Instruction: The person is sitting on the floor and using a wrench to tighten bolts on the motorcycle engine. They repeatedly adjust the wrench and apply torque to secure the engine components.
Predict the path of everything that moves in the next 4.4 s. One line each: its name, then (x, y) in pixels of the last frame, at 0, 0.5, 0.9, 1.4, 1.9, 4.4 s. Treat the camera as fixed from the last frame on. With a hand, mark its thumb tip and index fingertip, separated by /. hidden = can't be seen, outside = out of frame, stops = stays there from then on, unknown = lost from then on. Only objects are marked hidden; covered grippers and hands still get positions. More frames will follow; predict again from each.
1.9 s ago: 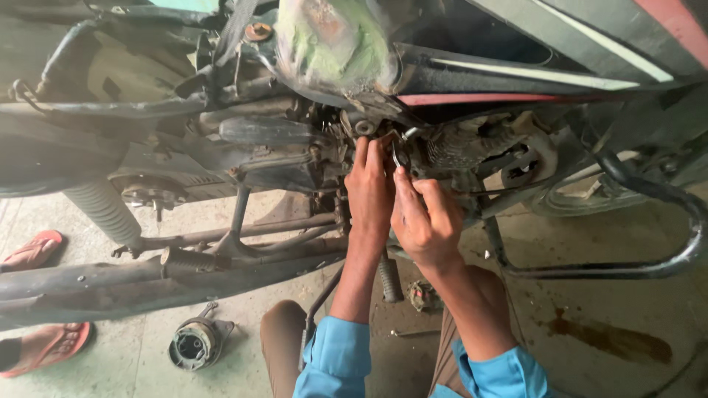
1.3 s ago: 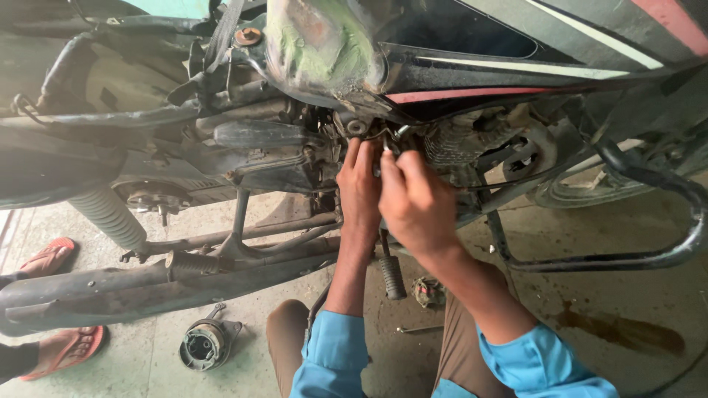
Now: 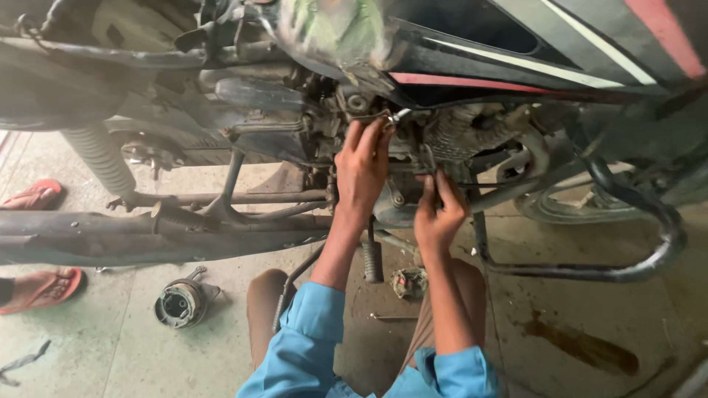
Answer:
small silver open-end wrench: (431, 164) (403, 144) (405, 139) (409, 135) (413, 131) (318, 321)
left hand: (391, 128)/(385, 117) (390, 131)/(388, 125) (391, 133)/(387, 129) (389, 142)/(389, 121) (385, 132)/(384, 123) (342, 193)/(350, 207)
right hand: (431, 177)/(431, 163) (409, 164)/(405, 143) (412, 160)/(406, 141) (390, 143)/(394, 122) (412, 149)/(404, 133) (642, 93)/outside

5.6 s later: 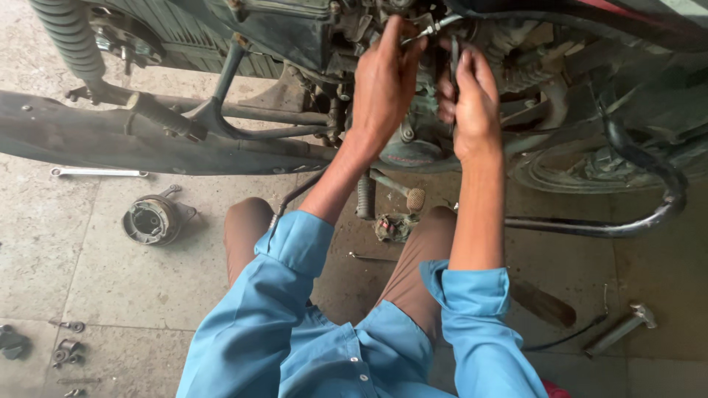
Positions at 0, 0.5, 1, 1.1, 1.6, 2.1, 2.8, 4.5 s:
dark blue-handled pliers: (454, 64) (445, 47) (437, 34) (432, 30) (467, 70) (432, 58) (443, 63) (429, 77)
right hand: (460, 62)/(444, 52) (450, 47)/(438, 29) (438, 30)/(438, 59) (436, 21)/(443, 48) (455, 62)/(464, 54) (432, 45)/(438, 35) (434, 52)/(438, 33) (469, 58)/(464, 58)

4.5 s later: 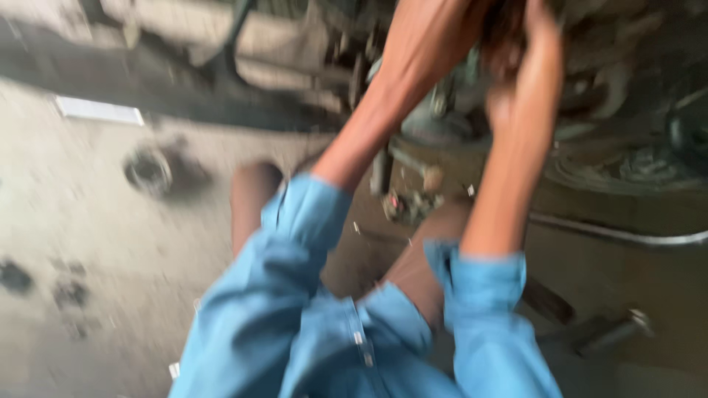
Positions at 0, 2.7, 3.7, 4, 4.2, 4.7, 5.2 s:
dark blue-handled pliers: (503, 39) hidden hidden (362, 272) (338, 286) (338, 285) (343, 281)
larger silver open-end wrench: hidden hidden (407, 145) (523, 42) (529, 21) (520, 2) (534, 7)
right hand: (565, 17)/(558, 17) (444, 156)/(435, 161) (396, 171)/(394, 159) (516, 62)/(535, 27) (521, 42)/(535, 9) (514, 13)/outside (530, 31)/(527, 28)

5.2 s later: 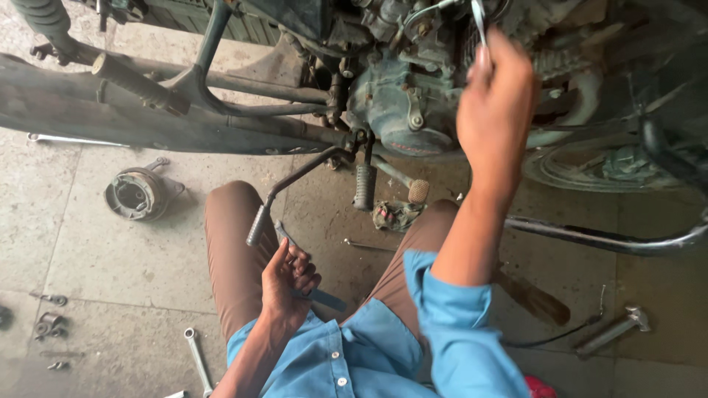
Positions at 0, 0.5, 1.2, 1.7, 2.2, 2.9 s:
dark blue-handled pliers: (321, 296) (309, 307) (297, 306) (329, 266) (313, 260) (287, 250)
larger silver open-end wrench: (480, 28) (446, 82) (458, 56) (419, 102) (395, 186) (317, 262)
left hand: (283, 240)/(297, 259) (272, 253)/(279, 271) (262, 254)/(271, 266) (331, 230)/(337, 225) (347, 210)/(342, 212) (286, 202)/(284, 204)
right hand: (478, 50)/(476, 47) (466, 39)/(446, 31) (449, 13)/(435, 26) (437, 79)/(437, 44) (403, 184)/(411, 167) (310, 244)/(305, 237)

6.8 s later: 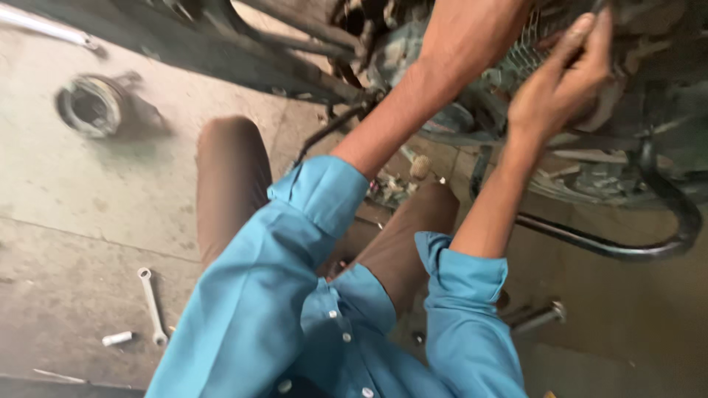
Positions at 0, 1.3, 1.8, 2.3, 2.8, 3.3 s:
dark blue-handled pliers: (586, 28) (556, 31) (536, 8) outside (525, 28) (540, 16)
left hand: (521, 5)/outside outside outside outside outside outside
right hand: (589, 21)/outside (556, 20)/outside (517, 15)/outside outside (537, 31)/(540, 1) (525, 13)/outside

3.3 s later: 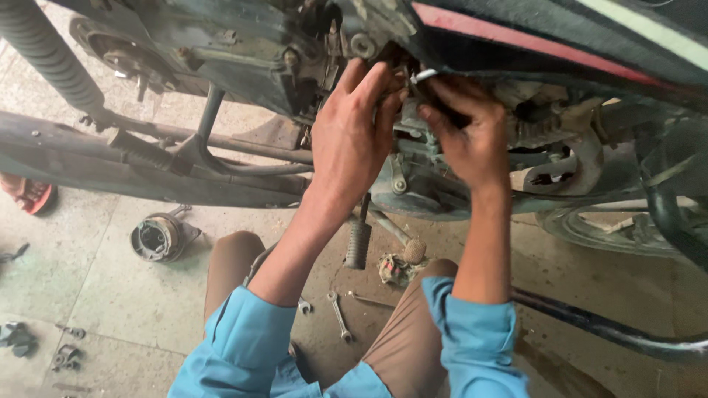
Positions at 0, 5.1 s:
dark blue-handled pliers: (438, 105) (413, 89)
left hand: (396, 90)/(392, 77) (381, 79)/(377, 66)
right hand: (421, 107)/(426, 77) (424, 107)/(412, 57)

